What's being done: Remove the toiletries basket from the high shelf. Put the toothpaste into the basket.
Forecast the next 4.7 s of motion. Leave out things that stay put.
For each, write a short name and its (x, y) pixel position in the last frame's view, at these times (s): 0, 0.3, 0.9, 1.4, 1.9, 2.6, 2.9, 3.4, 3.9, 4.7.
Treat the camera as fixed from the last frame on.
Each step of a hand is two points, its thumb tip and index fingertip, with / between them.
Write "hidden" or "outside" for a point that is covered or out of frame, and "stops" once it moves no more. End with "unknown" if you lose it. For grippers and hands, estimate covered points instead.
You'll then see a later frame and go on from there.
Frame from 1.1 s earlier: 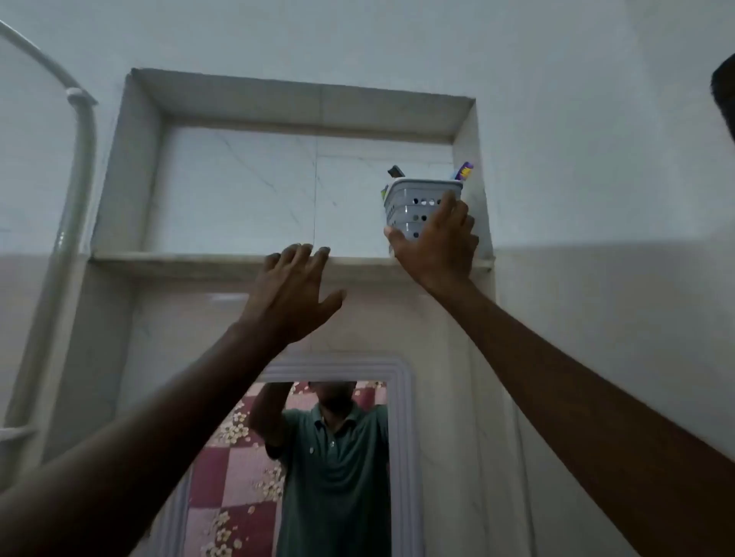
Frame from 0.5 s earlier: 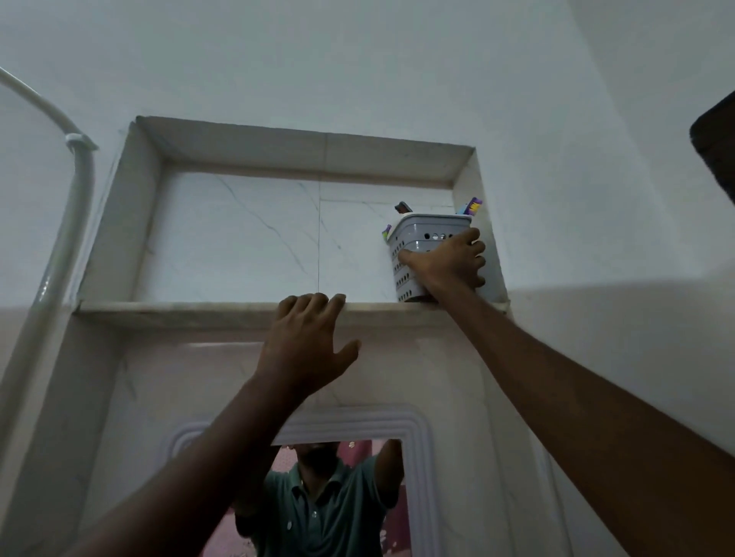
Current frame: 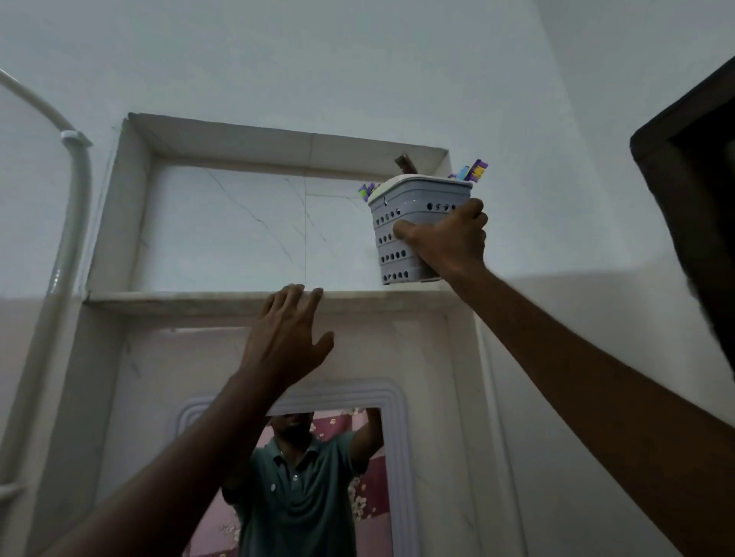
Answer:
gray perforated toiletries basket: (418, 227) (423, 325) outside outside outside outside outside outside outside outside
left hand: (332, 333)/(314, 293) (324, 399)/(303, 352) outside outside outside outside outside outside outside outside
right hand: (397, 225)/(459, 207) (399, 329)/(462, 291) outside outside outside outside outside outside outside outside

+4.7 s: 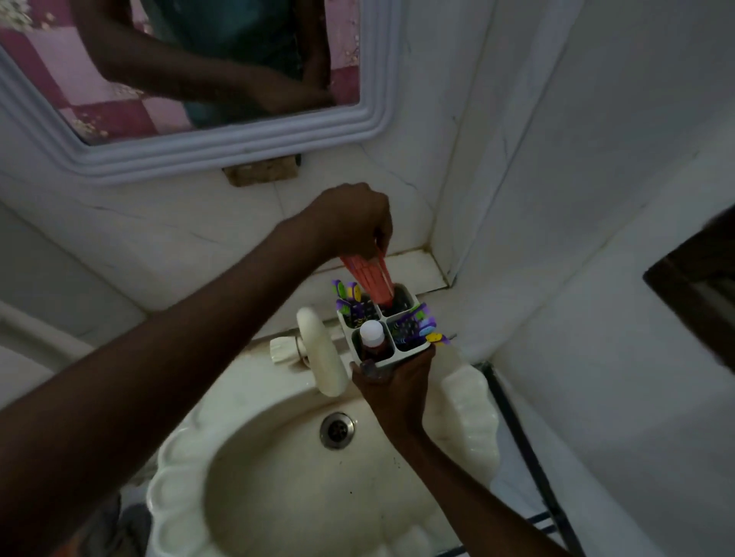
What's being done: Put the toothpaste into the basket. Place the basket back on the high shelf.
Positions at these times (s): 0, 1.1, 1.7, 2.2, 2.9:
gray perforated toiletries basket: (385, 331) (470, 142) hidden hidden hidden
left hand: (374, 249)/(381, 246) outside unknown
right hand: (355, 364)/(413, 333) (412, 184)/(561, 96) unknown

